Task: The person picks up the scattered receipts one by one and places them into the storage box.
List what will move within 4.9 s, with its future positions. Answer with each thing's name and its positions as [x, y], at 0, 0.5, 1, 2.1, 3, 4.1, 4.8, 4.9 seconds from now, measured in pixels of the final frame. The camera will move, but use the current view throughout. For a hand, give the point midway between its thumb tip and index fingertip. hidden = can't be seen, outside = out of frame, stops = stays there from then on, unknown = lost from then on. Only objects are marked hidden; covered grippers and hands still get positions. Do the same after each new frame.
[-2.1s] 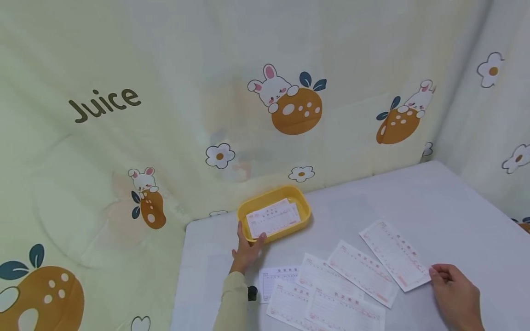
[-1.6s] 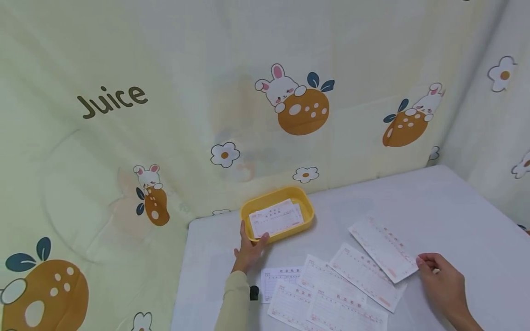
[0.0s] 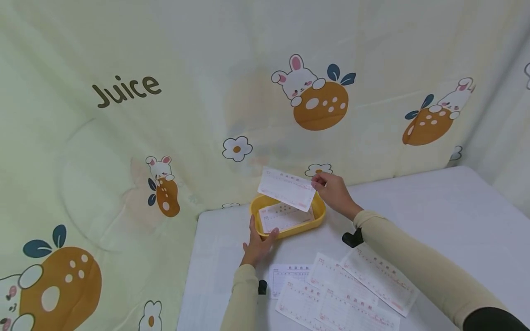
white receipt with red print: [287, 188] [284, 174] [283, 178] [287, 218] stops
right hand: [320, 183] [318, 168] [315, 169] [308, 184] [325, 195] [414, 267] [414, 280] [414, 280]

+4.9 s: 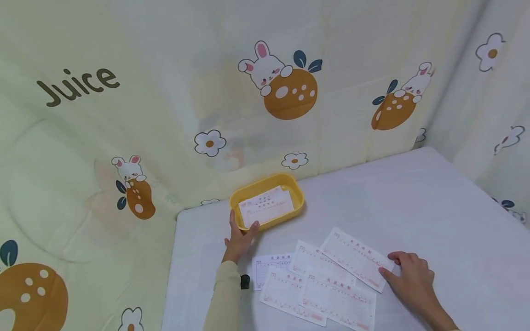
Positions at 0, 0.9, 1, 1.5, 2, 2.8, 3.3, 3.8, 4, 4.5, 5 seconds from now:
white receipt with red print: [358, 259] [360, 261] [360, 261] [361, 260] [355, 257] [321, 232] [285, 207] [263, 188] [259, 186] [260, 184] [260, 189]
right hand: [390, 259] [398, 258] [399, 258] [400, 257] [394, 254] [357, 230] [320, 197] [295, 177] [289, 172] stops

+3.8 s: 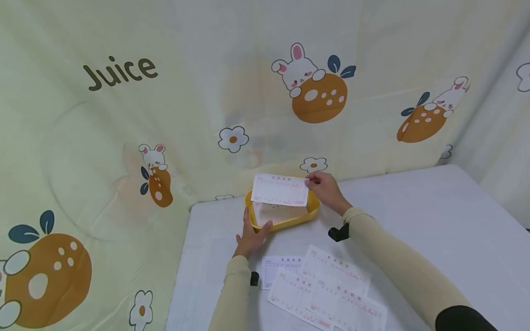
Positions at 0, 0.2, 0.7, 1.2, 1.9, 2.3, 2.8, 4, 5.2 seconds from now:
white receipt with red print: [280, 189] [276, 186] [276, 184] [277, 190] [281, 206] stops
right hand: [313, 181] [308, 176] [307, 173] [306, 177] [306, 181] [309, 182] [325, 198] [382, 288] [382, 305]

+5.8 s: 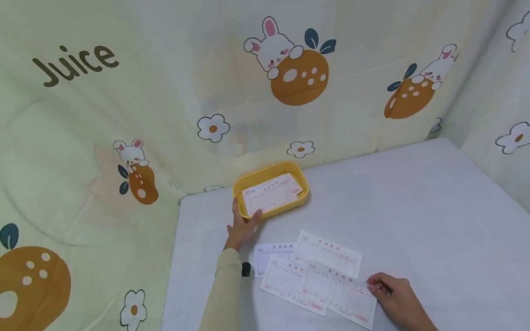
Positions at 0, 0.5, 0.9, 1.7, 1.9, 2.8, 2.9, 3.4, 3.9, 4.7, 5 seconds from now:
white receipt with red print: [339, 294] [340, 279] [332, 260] [301, 211] [294, 201] [268, 180] [266, 178] [267, 165] [263, 170] [270, 196] [270, 196]
right hand: [373, 281] [376, 270] [368, 249] [334, 203] [327, 194] [298, 170] [296, 168] [296, 157] [292, 161] [296, 168] [304, 177]

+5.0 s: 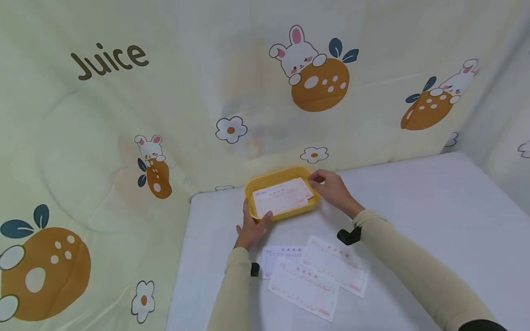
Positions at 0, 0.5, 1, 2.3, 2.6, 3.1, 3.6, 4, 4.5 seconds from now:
white receipt with red print: [335, 266] [335, 266] [335, 266] [339, 263] [338, 263] [334, 253] [316, 226] [301, 203] [289, 183]
right hand: [317, 181] [343, 214] [368, 251] [379, 261] [379, 261] [374, 255] [353, 231] [337, 209] [325, 187]

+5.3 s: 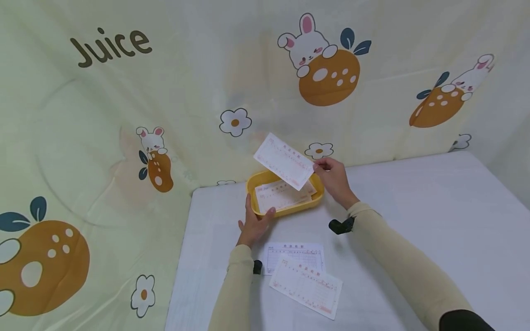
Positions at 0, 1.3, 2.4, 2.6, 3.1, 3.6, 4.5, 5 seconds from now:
white receipt with red print: [285, 161] [279, 173] [285, 191] stops
right hand: [321, 165] [313, 167] [324, 188] [329, 199] [342, 244] [342, 274] [348, 276] [349, 276]

